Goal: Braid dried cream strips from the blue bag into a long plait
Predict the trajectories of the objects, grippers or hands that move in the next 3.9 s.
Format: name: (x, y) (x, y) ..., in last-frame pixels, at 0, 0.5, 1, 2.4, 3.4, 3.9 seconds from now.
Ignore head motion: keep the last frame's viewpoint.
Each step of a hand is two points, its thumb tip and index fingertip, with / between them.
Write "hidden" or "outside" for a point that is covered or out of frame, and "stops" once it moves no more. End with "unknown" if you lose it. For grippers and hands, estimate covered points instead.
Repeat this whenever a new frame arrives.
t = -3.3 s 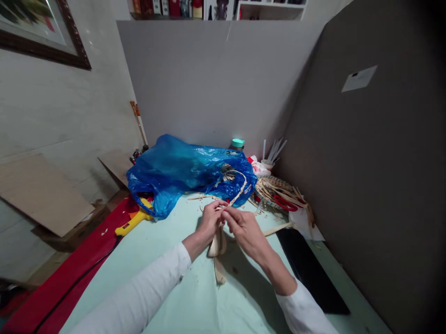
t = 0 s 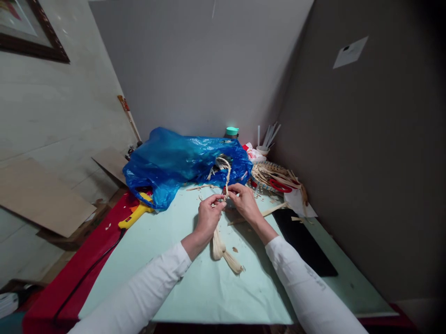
left hand: (227, 203)/(227, 197) (225, 203)/(223, 204) (224, 197)/(224, 199) (225, 211)/(224, 207) (229, 208)/(230, 203) (230, 212)/(229, 205)
right hand: (227, 191)/(223, 193) (222, 192)/(222, 189) (224, 190)/(227, 182) (224, 205)/(222, 203) (233, 201)/(235, 200) (224, 214)/(228, 212)

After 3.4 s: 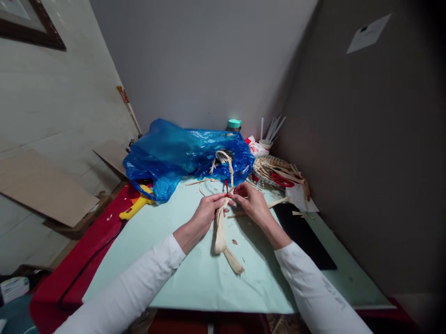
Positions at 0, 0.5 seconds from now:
right hand: (235, 195)/(236, 193) (225, 207)/(229, 205)

